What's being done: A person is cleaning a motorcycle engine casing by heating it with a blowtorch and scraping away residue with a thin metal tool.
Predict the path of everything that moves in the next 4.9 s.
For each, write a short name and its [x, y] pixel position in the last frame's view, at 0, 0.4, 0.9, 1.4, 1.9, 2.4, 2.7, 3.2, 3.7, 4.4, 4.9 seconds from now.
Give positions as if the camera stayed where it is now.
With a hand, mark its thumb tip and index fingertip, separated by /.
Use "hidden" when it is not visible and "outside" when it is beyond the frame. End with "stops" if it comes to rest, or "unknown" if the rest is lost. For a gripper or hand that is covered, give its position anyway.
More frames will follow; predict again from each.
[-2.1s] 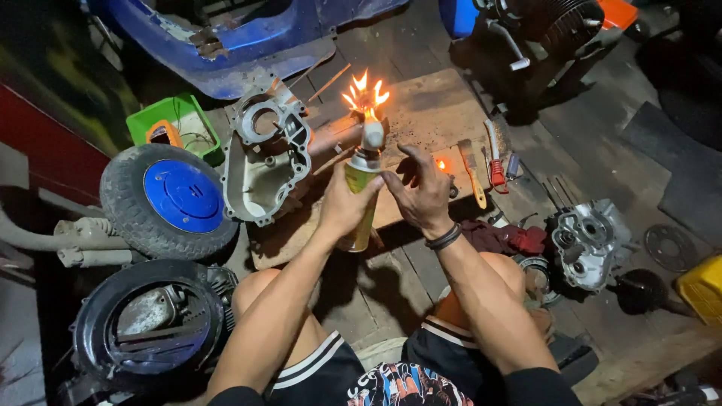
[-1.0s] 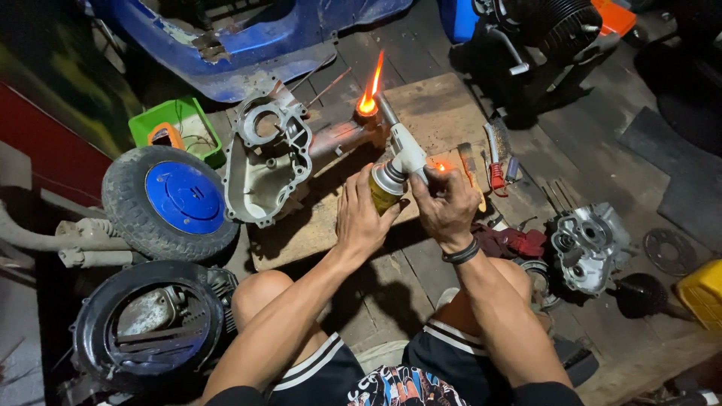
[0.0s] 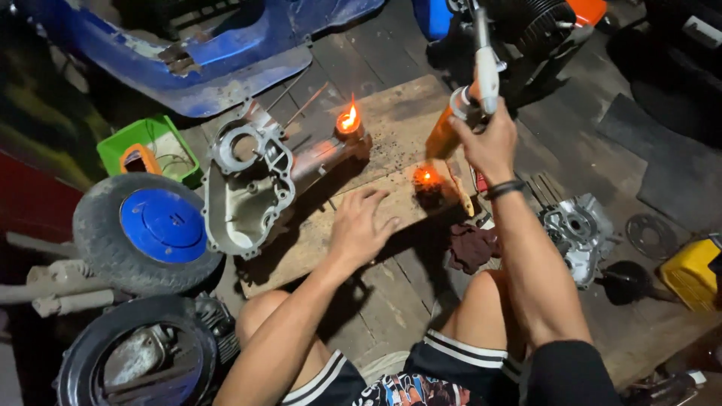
gas blowtorch with yellow canister: [463, 108] [484, 93] [462, 99] [459, 104] stops
long thin metal scraping tool: hidden [365, 245] [365, 245] [354, 234] [349, 229] [437, 214] [438, 210] [423, 206] [410, 226] [413, 226] [420, 242]
left hand: [400, 222]/[387, 193] [384, 207]/[371, 187] [382, 205]/[372, 187] [360, 225]/[357, 210] [331, 230]/[332, 213] [370, 227]/[369, 211] [366, 227]/[365, 209] [366, 226]/[364, 209] [366, 228]/[364, 211] [364, 232]/[359, 213] [364, 234]/[359, 215]
right hand: [448, 121]/[478, 101] [473, 99]/[502, 83] [450, 104]/[476, 85] [436, 163]/[445, 142] [349, 246]/[358, 230] [443, 229]/[444, 213] [444, 219]/[444, 211] [428, 220]/[427, 214] [417, 253]/[412, 236] [417, 231]/[413, 232] [425, 253]/[422, 258]

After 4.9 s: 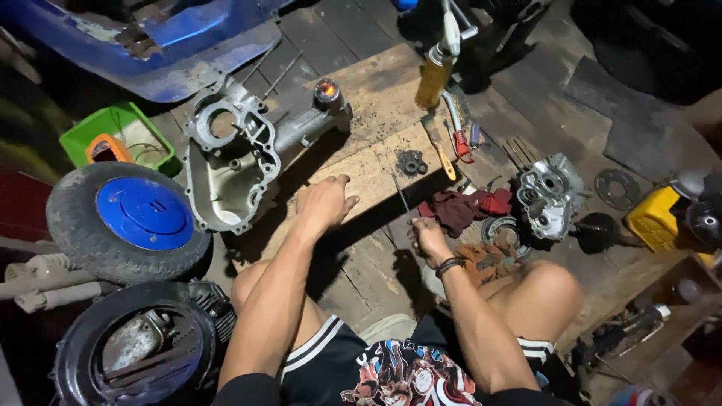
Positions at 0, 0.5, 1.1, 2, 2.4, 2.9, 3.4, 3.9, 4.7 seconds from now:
silver engine casing with long arm: [239, 156] [239, 156] [247, 158] [270, 168] [274, 173] [284, 179] [310, 192] [328, 202] [345, 203]
long thin metal scraping tool: [407, 210] [392, 193] [420, 129] [425, 153] [421, 153] [421, 163] [418, 183] [425, 203] [430, 219]
left hand: [355, 202]/[347, 185] [339, 187]/[336, 175] [198, 110]/[169, 106] [224, 111]/[210, 113] [234, 118]/[218, 118] [248, 129]/[230, 126] [284, 160]/[270, 145] [316, 185]/[301, 168] [366, 221]/[357, 168]
right hand: [413, 219]/[411, 225] [400, 206]/[403, 203] [438, 144]/[437, 129] [440, 171]/[437, 156] [437, 174]/[433, 158] [440, 184]/[436, 175] [434, 202]/[424, 190] [439, 218]/[434, 206] [439, 227]/[438, 221]

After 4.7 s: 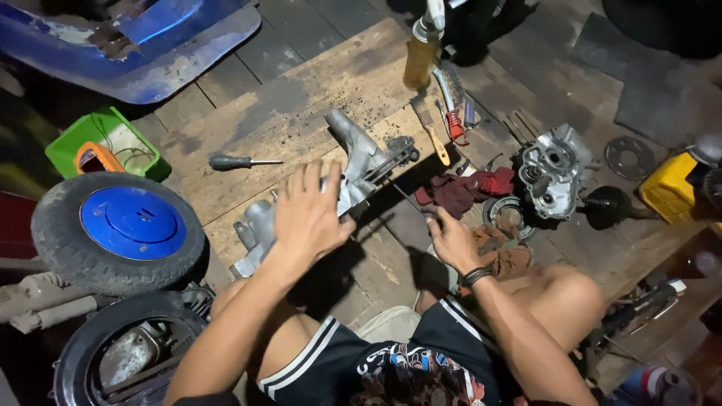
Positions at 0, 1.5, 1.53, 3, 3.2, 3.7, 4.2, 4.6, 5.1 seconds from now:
silver engine casing with long arm: [327, 201] [319, 180] [319, 180] [312, 182] [312, 183] [313, 181] [303, 182] [296, 194] [256, 166]
long thin metal scraping tool: [420, 210] [399, 189] [399, 188] [394, 187] [402, 189] [402, 183] [398, 189] [389, 185] [359, 162]
left hand: [348, 220]/[334, 164] [318, 207]/[328, 161] [319, 207]/[328, 161] [346, 183]/[327, 167] [344, 178]/[330, 153] [341, 187]/[338, 162] [335, 178]/[315, 136] [309, 200]/[283, 153] [259, 166]/[233, 122]
right hand: [430, 218]/[430, 211] [410, 205]/[406, 199] [410, 204]/[406, 199] [404, 192]/[409, 197] [411, 207]/[415, 196] [413, 188]/[411, 184] [400, 198]/[403, 193] [395, 195]/[395, 188] [364, 172]/[369, 170]

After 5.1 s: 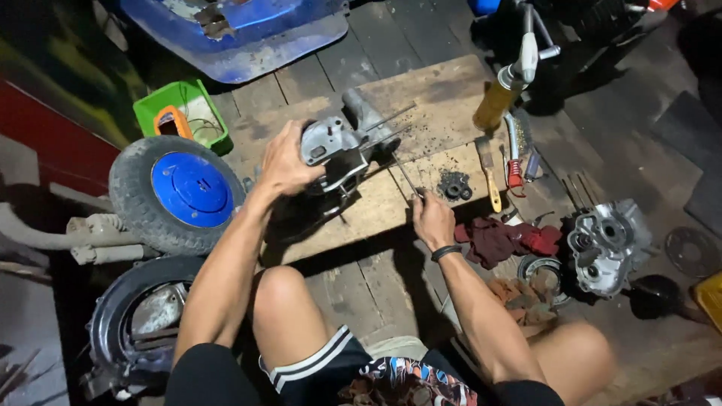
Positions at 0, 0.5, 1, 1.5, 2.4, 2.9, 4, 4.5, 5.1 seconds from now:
long thin metal scraping tool: [413, 188] [409, 189] [409, 182] [409, 181] [423, 145] [417, 166] [411, 178] [407, 177] [407, 171]
left hand: [326, 172]/[314, 126] [321, 172]/[309, 128] [359, 159]/[351, 135] [345, 156]/[349, 134] [344, 162]/[347, 137] [345, 156]/[345, 133] [352, 148]/[351, 138] [349, 153]/[347, 139] [355, 152]/[354, 138]
right hand: [416, 199]/[420, 198] [411, 203]/[418, 196] [411, 194]/[414, 187] [414, 183]/[415, 188] [453, 150]/[458, 152] [433, 179]/[423, 174] [416, 189]/[414, 185] [411, 189]/[410, 185] [405, 179]/[412, 179]

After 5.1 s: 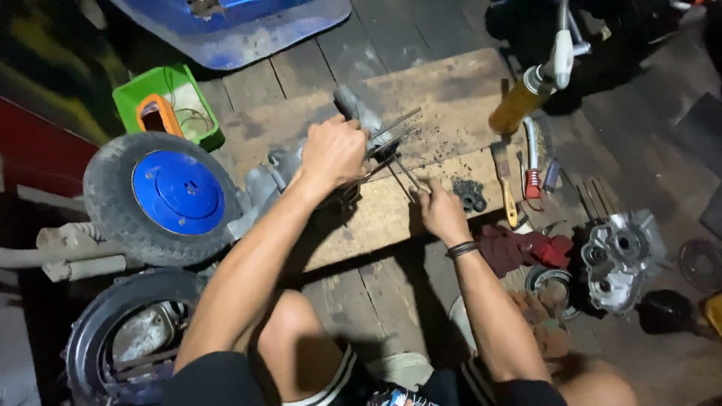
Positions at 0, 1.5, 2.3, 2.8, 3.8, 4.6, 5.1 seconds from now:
long thin metal scraping tool: [416, 184] [414, 188] [412, 189] [412, 194] [402, 171] [412, 175] [410, 180]
right hand: [414, 193]/[422, 192] [422, 203]/[417, 193] [419, 208]/[413, 197] [417, 208]/[411, 199] [408, 189]/[407, 182] [425, 197]/[428, 200] [415, 194]/[413, 190]

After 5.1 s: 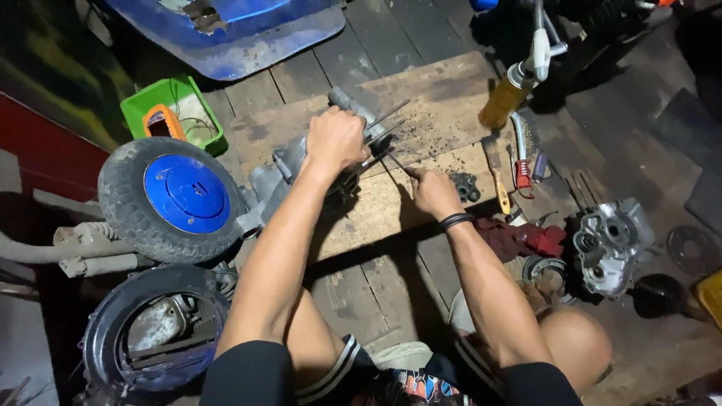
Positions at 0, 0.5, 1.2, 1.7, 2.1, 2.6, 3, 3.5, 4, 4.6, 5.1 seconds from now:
long thin metal scraping tool: [406, 170] [397, 161] [412, 166] [419, 150] [419, 142] [410, 160] [410, 161] [402, 161] [409, 157] [410, 157] [392, 153]
right hand: [411, 183]/[409, 180] [403, 172]/[408, 174] [420, 185]/[425, 189] [446, 163]/[452, 167] [454, 152]/[460, 151] [421, 184]/[425, 189] [418, 181]/[422, 178] [410, 178]/[419, 175] [417, 172]/[428, 171] [419, 170]/[422, 172] [401, 170]/[403, 174]

